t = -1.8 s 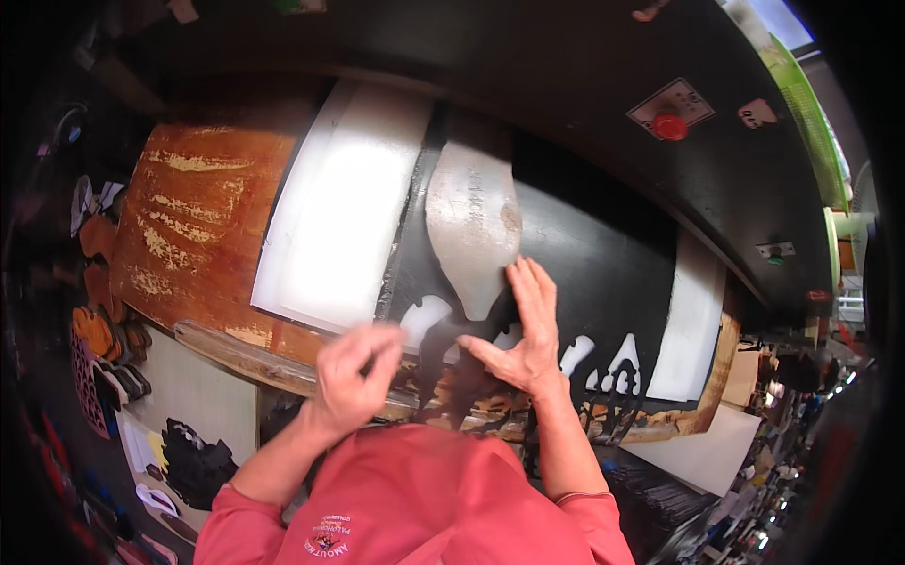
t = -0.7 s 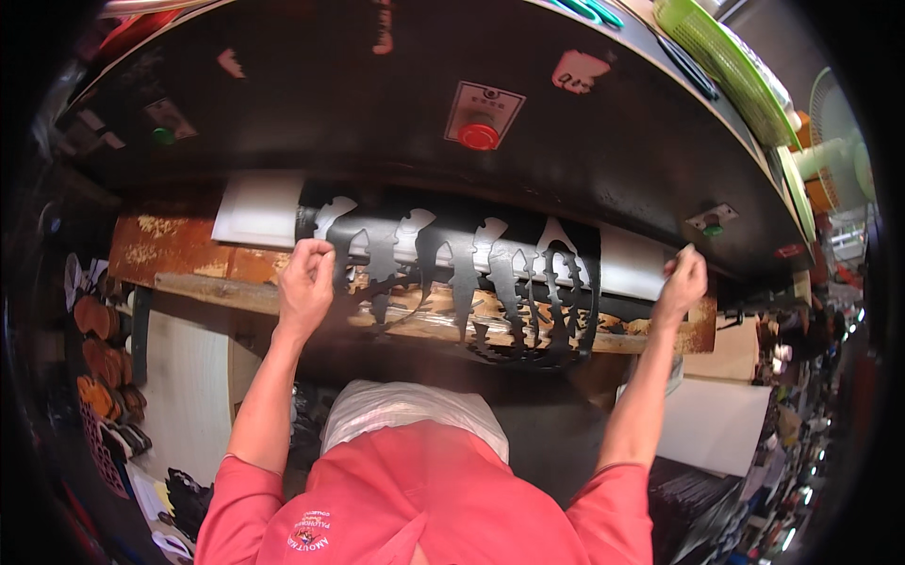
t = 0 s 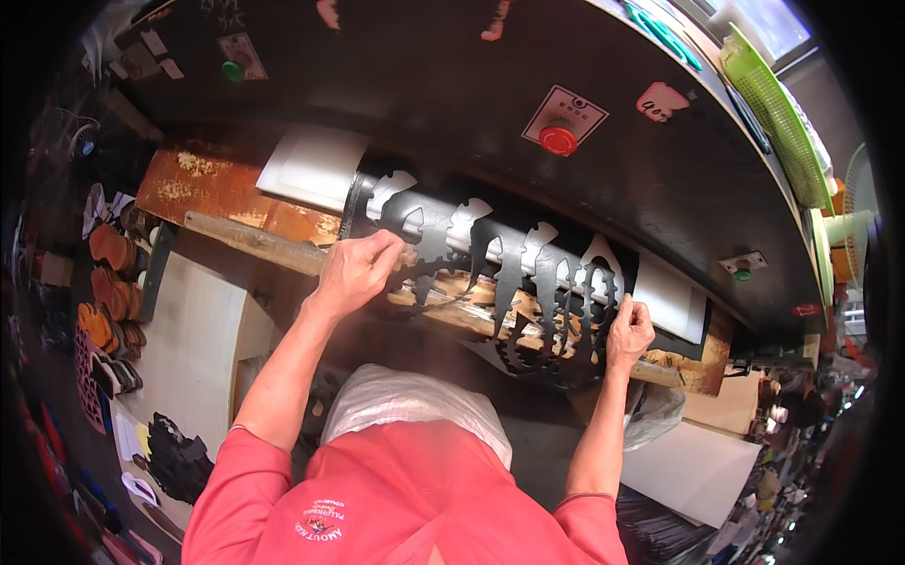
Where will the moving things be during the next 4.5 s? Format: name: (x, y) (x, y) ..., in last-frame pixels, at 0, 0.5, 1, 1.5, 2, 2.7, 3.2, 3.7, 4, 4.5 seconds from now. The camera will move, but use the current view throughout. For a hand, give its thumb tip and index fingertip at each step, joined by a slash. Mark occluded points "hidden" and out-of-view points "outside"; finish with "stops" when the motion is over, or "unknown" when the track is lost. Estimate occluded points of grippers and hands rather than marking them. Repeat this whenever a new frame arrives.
sole-shaped metal cutting die: (443, 138) (443, 138) (435, 93) (457, 84) (531, 98) (509, 127) (509, 130) (511, 130) (510, 126) (494, 137)
black leather sheet with cutouts: (492, 237) (495, 211) (463, 128) (463, 128) (463, 128) (463, 128) (467, 147) stops
left hand: (394, 248)/(397, 247) (417, 264)/(414, 265) (410, 182)/(408, 154) (406, 192)/(409, 161) (393, 188)/(400, 155) (396, 202)/(399, 198) (391, 208)/(387, 202) (391, 171)/(405, 150) (428, 175)/(438, 129) (424, 172)/(434, 132)
right hand: (628, 297)/(623, 311) (610, 244)/(618, 237) (428, 160)/(466, 118) (481, 122)/(498, 106) (573, 143)/(575, 128) (498, 196)/(529, 152) (493, 197)/(526, 154) (489, 200)/(527, 149) (490, 199)/(521, 153) (488, 183)/(524, 151)

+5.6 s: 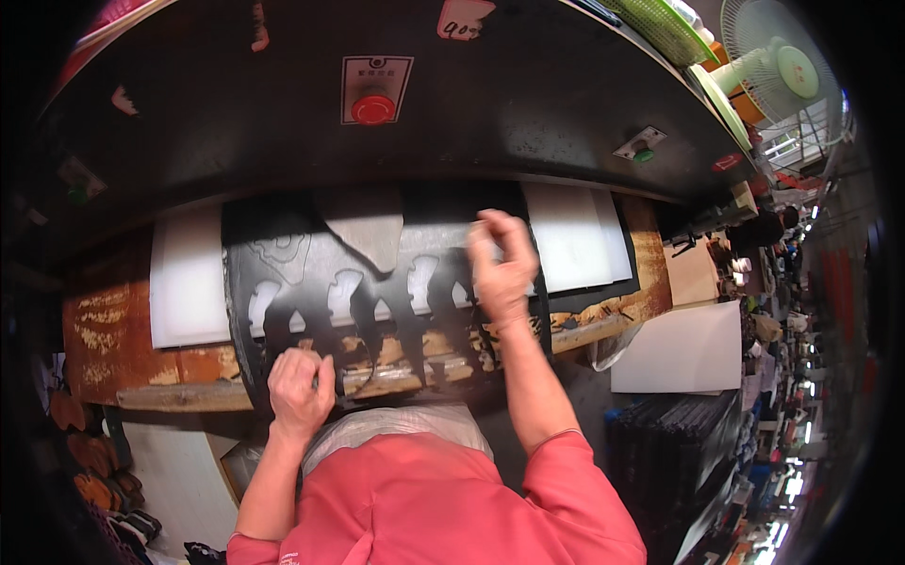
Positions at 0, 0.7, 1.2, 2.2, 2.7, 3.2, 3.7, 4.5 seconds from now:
sole-shaped metal cutting die: (365, 223) hidden hidden (344, 200) (364, 183) (424, 173) (485, 153) (420, 174)
black leather sheet with cutouts: (382, 261) (375, 297) (369, 305) (357, 235) stops
left hand: (326, 359)/(317, 368) (306, 329)/(297, 347) (302, 327)/(294, 344) (310, 332)/(300, 337) (324, 273)/(306, 225) (375, 283)/(362, 229) (370, 289)/(358, 233) (366, 283)/(355, 233)
right hand: (472, 235)/(482, 217) (559, 273)/(556, 278) (536, 275)/(534, 286) (345, 256)/(376, 189) (368, 209)/(384, 166) (438, 192)/(436, 164) (481, 187)/(502, 146) (413, 237)/(431, 183)

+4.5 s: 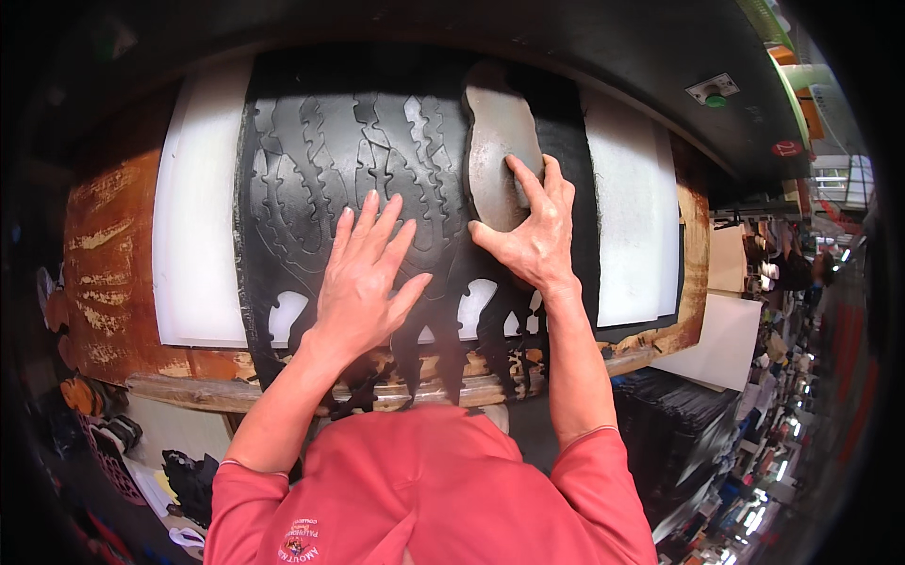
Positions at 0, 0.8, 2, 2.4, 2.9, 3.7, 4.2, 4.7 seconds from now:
sole-shaped metal cutting die: (502, 153) (530, 202) hidden hidden (442, 196) (418, 181) (452, 206) (498, 245)
black leather sheet with cutouts: (421, 198) (440, 233) (436, 277) (421, 272) (362, 243) (353, 205) (380, 236) (400, 253)
left hand: (418, 278)/(411, 220) (399, 366)/(396, 369) (387, 340)/(378, 355) (394, 358)/(380, 375) (377, 333)/(363, 336) (367, 282)/(368, 241) (355, 369)/(348, 374) (372, 346)/(360, 362)
right hand: (481, 227)/(512, 163) (499, 235)/(541, 188) (720, 308)/(703, 305) (590, 289)/(594, 283) (439, 238)/(481, 173) (427, 262)/(439, 193) (469, 279)/(500, 243) (721, 235)/(704, 232)

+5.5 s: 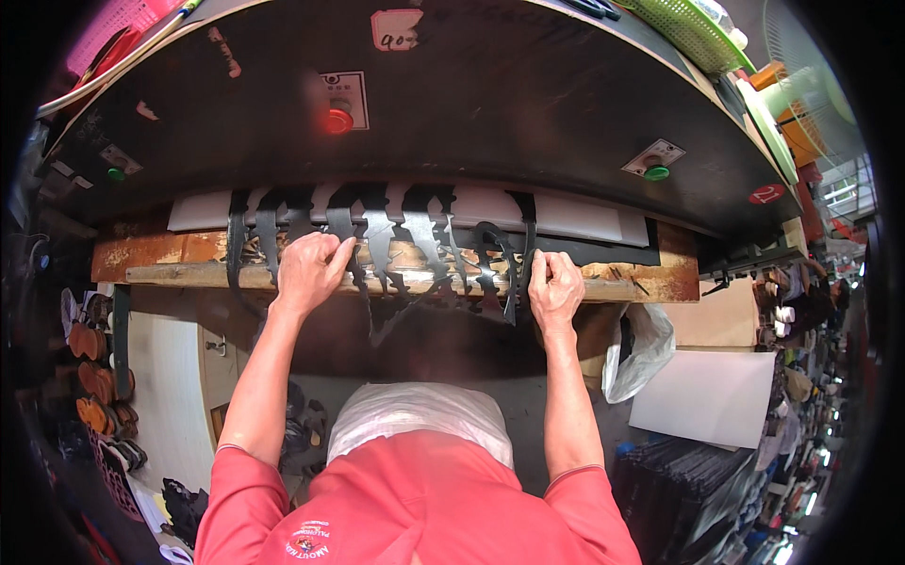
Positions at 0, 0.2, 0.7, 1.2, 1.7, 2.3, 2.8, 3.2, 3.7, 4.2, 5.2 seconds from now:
sole-shaped metal cutting die: (432, 161) (432, 161) (432, 161) (433, 130) (470, 128) (506, 122) (560, 120) (528, 146) (527, 154) (524, 173) (500, 151)
black leather sheet with cutouts: (385, 212) (384, 208) (384, 191) (392, 177) (398, 165) (398, 165) (398, 165) (398, 165) (397, 161) (393, 175) (391, 165)
left hand: (348, 242)/(329, 259) (346, 243)/(328, 260) (337, 269)/(318, 281) (343, 264)/(321, 273) (428, 207)/(427, 159) (447, 219)/(461, 178) (445, 217)/(460, 177) (443, 197)/(446, 157) (473, 304)/(454, 293) (440, 344)/(415, 333) (440, 178)/(451, 156)
right hand: (537, 254)/(539, 264) (538, 255)/(539, 264) (540, 260)/(537, 270) (413, 175)/(448, 129) (466, 139)/(478, 126) (511, 139)/(515, 127) (550, 157)/(577, 136) (509, 191)/(545, 154) (512, 183)/(540, 144) (576, 206)/(534, 163) (481, 171)/(511, 138)

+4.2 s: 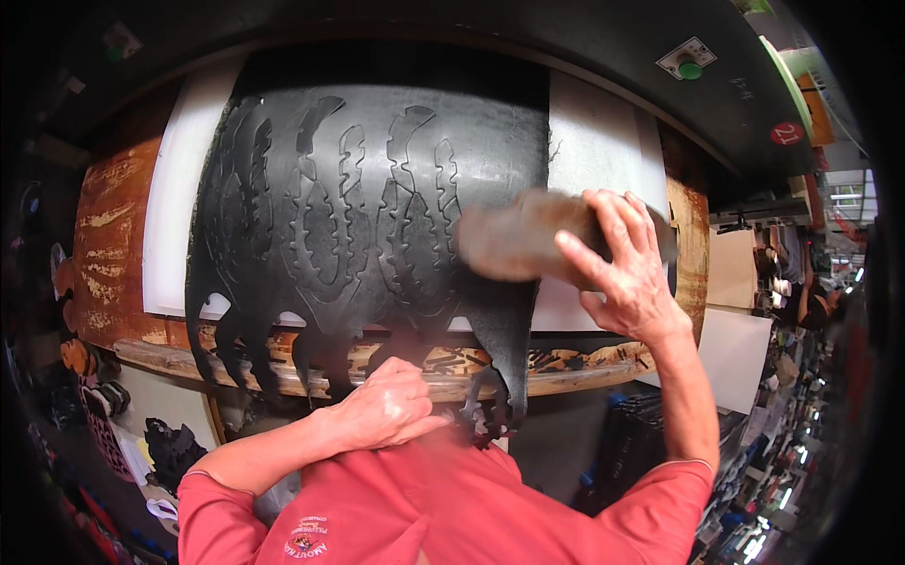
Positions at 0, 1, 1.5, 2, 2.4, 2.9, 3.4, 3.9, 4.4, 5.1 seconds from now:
sole-shaped metal cutting die: (544, 240) (512, 186) (501, 186) (502, 186) (506, 213) (506, 213) (509, 213) (509, 208) (505, 223) (516, 252)
black leather sheet with cutouts: (371, 212) (366, 200) (366, 200) (366, 200) (389, 217) (376, 241) (365, 244) (365, 244) (365, 244) (361, 263)
left hand: (440, 427)/(414, 418) (432, 219)/(445, 188) (426, 216)/(441, 184) (408, 208)/(430, 181) (404, 242)/(419, 207) (417, 259)/(429, 220) (424, 262)/(431, 223) (422, 265)/(428, 226) (381, 358)/(383, 348) (394, 347)/(391, 352)
right hand: (599, 273)/(561, 231) (486, 209)/(528, 157) (467, 271)/(528, 218) (461, 283)/(496, 246) (507, 336)/(530, 321) (533, 319)/(532, 333) (490, 285)/(533, 244) (497, 287)/(537, 243) (490, 279)/(534, 237) (664, 297)/(658, 295)

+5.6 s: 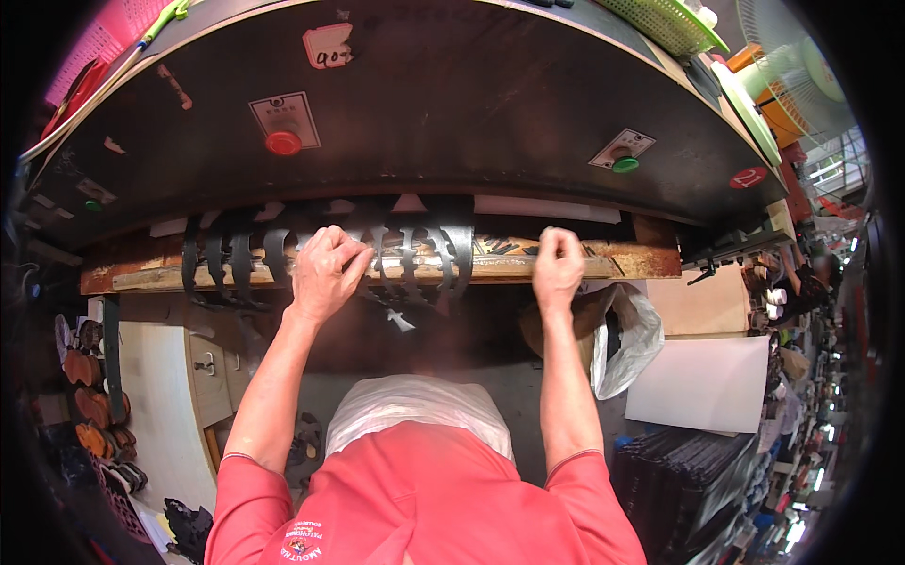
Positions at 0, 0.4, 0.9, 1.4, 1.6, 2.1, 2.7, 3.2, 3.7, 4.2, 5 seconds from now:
sole-shaped metal cutting die: (423, 167) (423, 167) (423, 167) (423, 167) (420, 143) (418, 139) (420, 127) (425, 136) (503, 167) (463, 169) (463, 169)
black leather sheet with cutouts: (328, 233) (324, 235) (324, 222) (314, 204) (298, 197) (304, 184) stops
black cut leather piece: hidden hidden hidden hidden hidden hidden hidden (417, 148) (374, 149) (355, 128) (355, 133)
left hand: (367, 252)/(359, 254) (366, 256)/(358, 256) (366, 266)/(358, 266) (371, 287)/(359, 289) (374, 259)/(360, 266) (399, 153)/(396, 136) (413, 88)/(429, 111) (399, 111)/(419, 120) (332, 107)/(356, 110) (342, 105)/(361, 111) (343, 128)/(351, 125)
right hand: (549, 226)/(548, 231) (521, 237)/(523, 242) (522, 246)/(524, 249) (488, 200)/(503, 194) (428, 171)/(466, 144) (420, 164)/(453, 134) (426, 151)/(446, 131) (418, 176)/(448, 138) (487, 199)/(518, 155) (352, 145)/(360, 108) (357, 146)/(364, 124)

